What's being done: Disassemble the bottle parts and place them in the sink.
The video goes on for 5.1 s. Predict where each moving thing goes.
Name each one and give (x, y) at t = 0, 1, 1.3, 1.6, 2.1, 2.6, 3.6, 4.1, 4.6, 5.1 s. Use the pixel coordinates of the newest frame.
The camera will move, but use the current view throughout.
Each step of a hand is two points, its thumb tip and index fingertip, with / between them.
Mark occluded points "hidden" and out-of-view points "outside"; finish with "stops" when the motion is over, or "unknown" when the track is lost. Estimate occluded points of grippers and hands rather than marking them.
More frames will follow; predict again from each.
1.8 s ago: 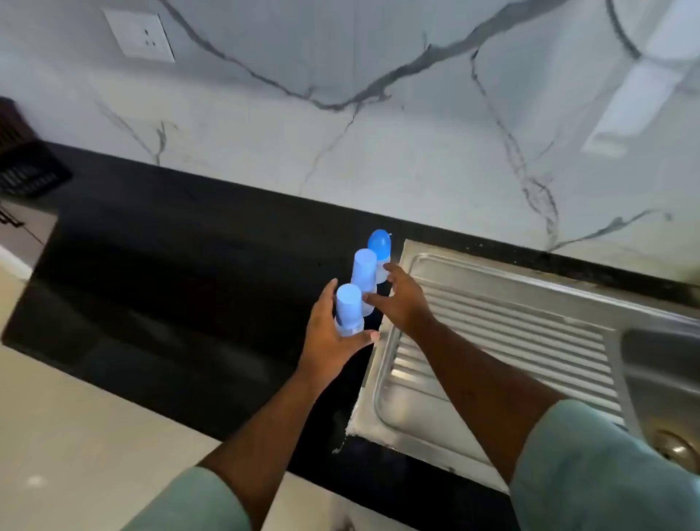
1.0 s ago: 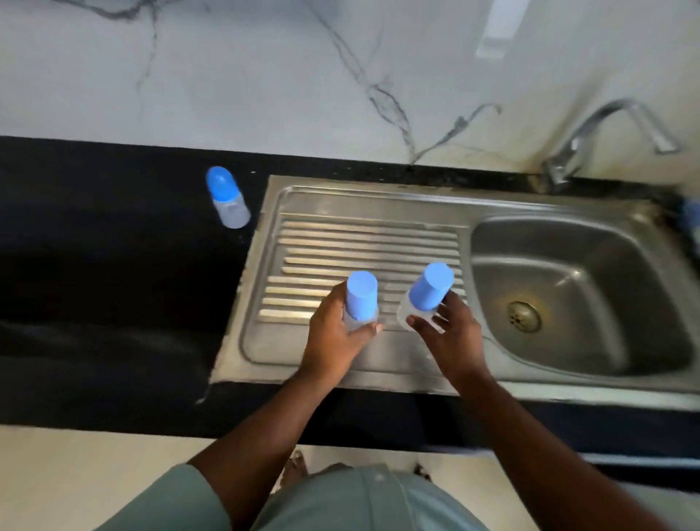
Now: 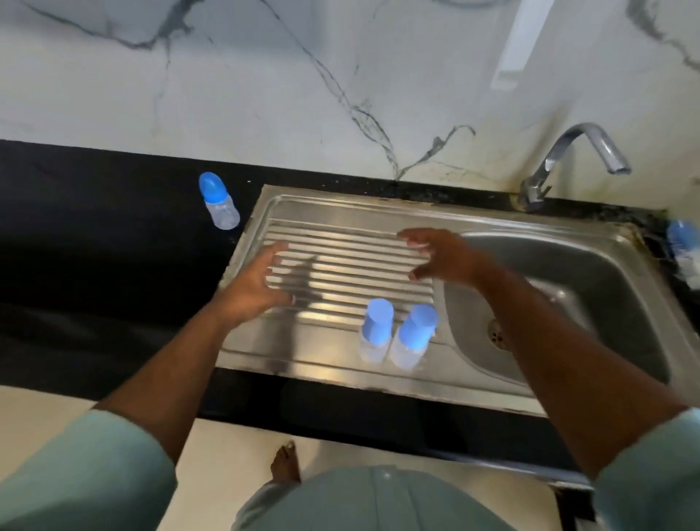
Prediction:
small clear baby bottle: (223, 214) (225, 197) (330, 173) (508, 194) (589, 305) (552, 319) (558, 330) (526, 340) (484, 348) hidden
dark blue domed cap: (211, 186) (223, 174) (336, 138) (548, 142) (645, 276) (580, 304) (565, 303) stops
bright blue screw ring: (217, 198) (221, 188) (331, 158) (526, 167) (606, 292) (555, 314) (573, 321) (538, 343) (543, 334) (571, 314)
clear silicone nipple: hidden hidden hidden hidden hidden (559, 305) (587, 319) stops
left hand: (291, 300)/(290, 247) (238, 204)/(230, 190) (350, 182)/(342, 156) (539, 195)/(528, 153) (599, 319)/(607, 288) (562, 334)/(556, 307) (573, 350)/(554, 326) (543, 358)/(523, 332) (480, 359)/(482, 347) (582, 320)/(564, 299)
right hand: (414, 282)/(403, 239) (221, 191)/(219, 169) (328, 164)/(328, 132) (529, 169)/(544, 131) (631, 301)/(638, 275) (585, 320)/(566, 295) (579, 330)/(563, 320) (544, 347)/(518, 335) (545, 343)/(530, 324) (564, 334)/(567, 306)

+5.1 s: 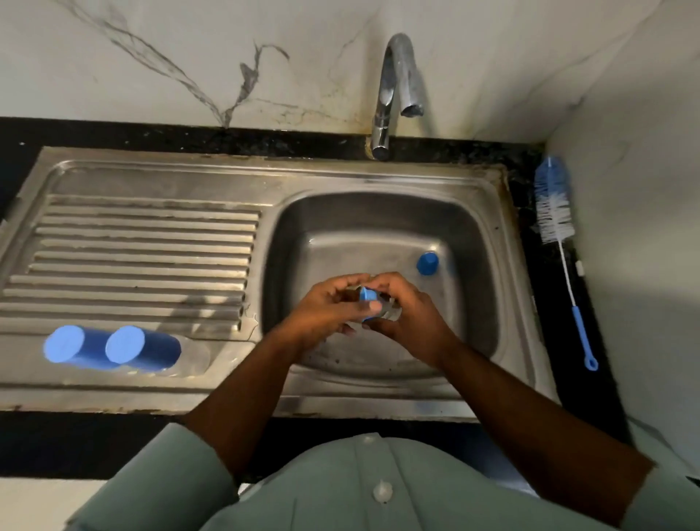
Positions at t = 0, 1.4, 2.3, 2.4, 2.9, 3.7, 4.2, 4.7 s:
bright blue screw ring: (370, 299) (411, 309) (404, 292) (408, 298) (406, 293) (429, 313) (413, 343) (411, 341)
clear silicone nipple: (388, 310) (424, 308) (410, 288) (412, 290) (406, 294) hidden hidden (375, 352)
left hand: (377, 307)/(373, 278) (413, 288)/(429, 330) (400, 264)/(430, 285) (399, 269)/(430, 293) (396, 274)/(422, 287) (408, 317)/(395, 315) (386, 335)/(384, 327) (366, 312)/(355, 291)
right hand: (362, 323)/(365, 290) (429, 320)/(430, 321) (403, 295)/(402, 281) (409, 293)/(408, 282) (409, 288)/(410, 280) (431, 322)/(421, 299) (418, 343)/(414, 330) (391, 338)/(391, 312)

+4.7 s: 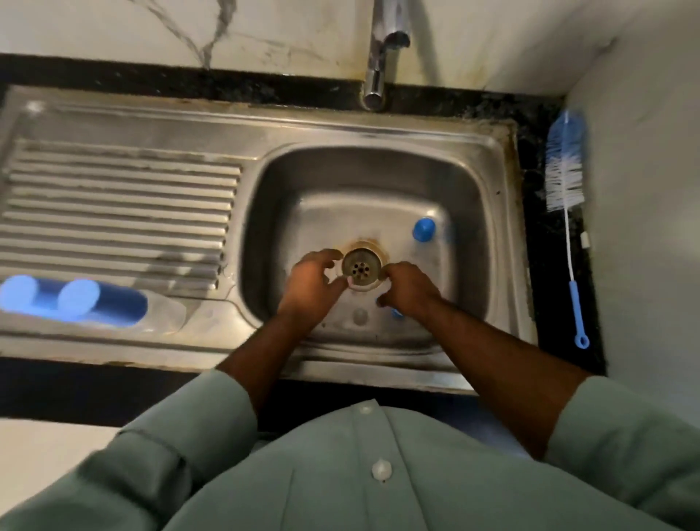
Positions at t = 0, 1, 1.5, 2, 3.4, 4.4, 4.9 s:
clear baby bottle: (163, 313) (148, 325) (238, 255) (358, 245) (356, 272) (311, 240) (307, 243)
light blue cylindrical cap: (101, 302) (120, 288) (221, 230) (438, 209) hidden hidden (427, 243)
light blue screw ring: hidden hidden hidden (368, 229) (379, 260) (330, 224) (357, 250)
clear silicone nipple: hidden hidden hidden (372, 223) (399, 254) (375, 254) (367, 254)
left hand: (349, 277)/(340, 254) outside (247, 281)/(233, 223) (386, 246)/(376, 221) (364, 300)/(362, 251) (325, 264)/(327, 215) (308, 251)/(317, 225)
right hand: (376, 305)/(379, 278) (87, 322)/(94, 276) (172, 262)/(205, 199) (431, 233)/(436, 194) (360, 259)/(369, 261) (347, 260)/(316, 230) (357, 256)/(349, 238)

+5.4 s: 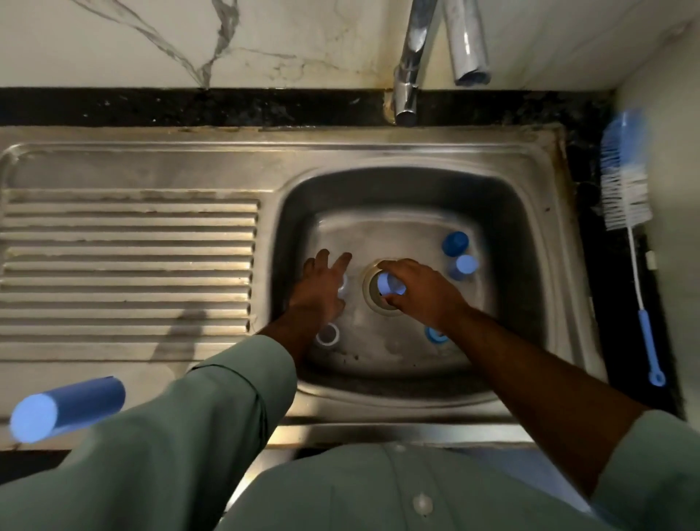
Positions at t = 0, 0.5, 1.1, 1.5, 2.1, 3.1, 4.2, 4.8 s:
light blue screw ring: (388, 284) (396, 299) (409, 320) (396, 319) (427, 310) (433, 304) hidden hidden
clear silicone nipple: (398, 286) (418, 310) (433, 344) (421, 350) (443, 325) hidden hidden hidden
left hand: (342, 303)/(347, 252) (393, 293)/(402, 280) (414, 287)/(429, 330) (408, 287)/(415, 346) (425, 269)/(446, 308) (394, 311)/(390, 307) (248, 356)/(237, 328) (132, 414)/(73, 370)
right hand: (385, 294)/(381, 260) (389, 324)/(393, 289) (428, 333)/(426, 326) (424, 341)/(413, 321) (440, 307)/(434, 299) (433, 312)/(427, 290) (291, 352)/(282, 318) (38, 447)/outside

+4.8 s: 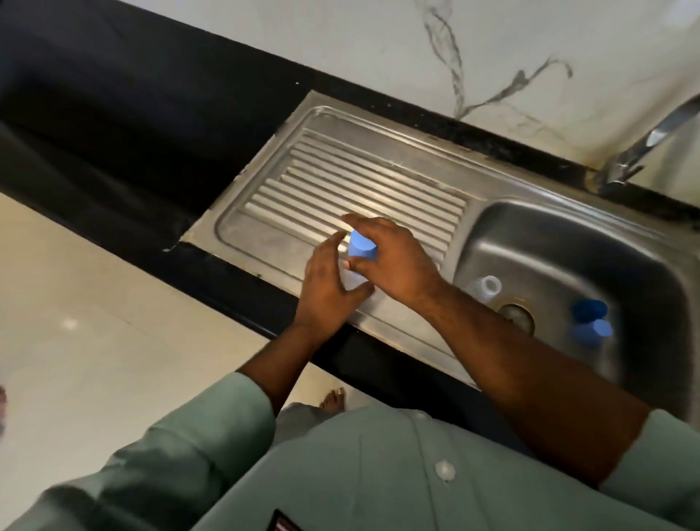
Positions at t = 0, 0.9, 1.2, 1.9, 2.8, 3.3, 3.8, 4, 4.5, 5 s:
clear baby bottle: (353, 277) (564, 298) (566, 306) (570, 302) (580, 300) (548, 255) hidden hidden hidden (492, 266)
light blue cylindrical cap: (362, 245) (665, 288) (610, 308) (589, 311) stops
light blue screw ring: hidden (596, 296) (591, 299) (598, 300) (638, 297) (609, 279) (553, 279) (549, 284) (571, 289) (606, 294)
clear silicone nipple: hidden (610, 290) (599, 291) (618, 299) (666, 293) hidden hidden hidden (583, 297) (629, 305)
left hand: (376, 281)/(346, 238) (593, 320)/(603, 287) (590, 321)/(596, 290) (595, 318)/(586, 282) (588, 327)/(604, 300) (549, 276)/(560, 239) (502, 269)/(516, 243) (498, 274)/(508, 252) (534, 264)/(539, 232) (607, 272)/(612, 291)
right hand: (342, 262)/(344, 214) (654, 293)/(676, 272) (618, 321)/(614, 296) (638, 277)/(625, 288) (631, 293)/(623, 277) (613, 284)/(594, 265) (554, 288)/(550, 264) (551, 293)/(547, 269) (568, 300)/(574, 276) (625, 313)/(635, 291)

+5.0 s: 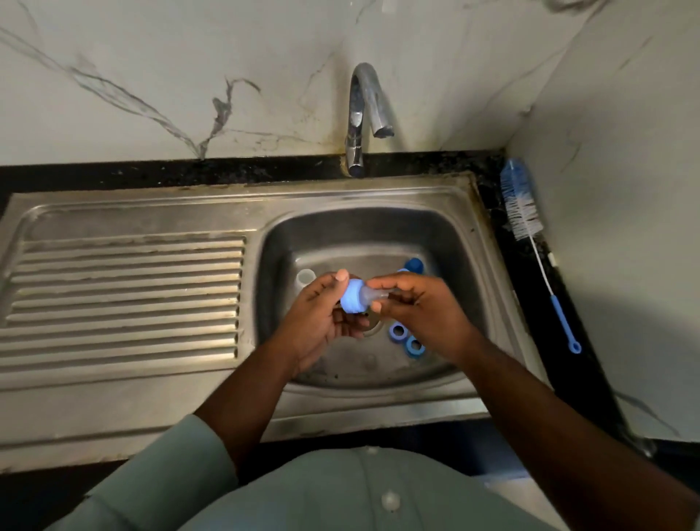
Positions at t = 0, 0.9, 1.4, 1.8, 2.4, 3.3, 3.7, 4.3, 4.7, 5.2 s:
small clear baby bottle: (307, 350) (307, 350) (307, 350) (307, 350) (307, 350) (307, 350) (307, 350) (314, 355) (330, 331) (363, 245)
light blue screw ring: (353, 296) (350, 305) (367, 309) (376, 311) (398, 297) (418, 321) (417, 321) (424, 321) stops
clear silicone nipple: (374, 296) (372, 302) (370, 306) (379, 310) hidden hidden hidden hidden hidden hidden
left hand: (345, 275)/(362, 286) (330, 275)/(349, 295) (359, 285)/(376, 306) (370, 282)/(396, 305) (382, 278)/(404, 296) (386, 338)/(391, 333) (394, 349)/(390, 329) (321, 361)/(316, 335) (341, 335)/(335, 318) (366, 228)/(355, 225)
right hand: (374, 306)/(368, 284) (357, 303)/(352, 300) (375, 312)/(372, 313) (378, 312)/(378, 304) (391, 315)/(387, 285) (418, 318)/(415, 315) (420, 321)/(418, 319) (354, 325)/(356, 315) (362, 311)/(364, 315) (379, 201)/(376, 187)

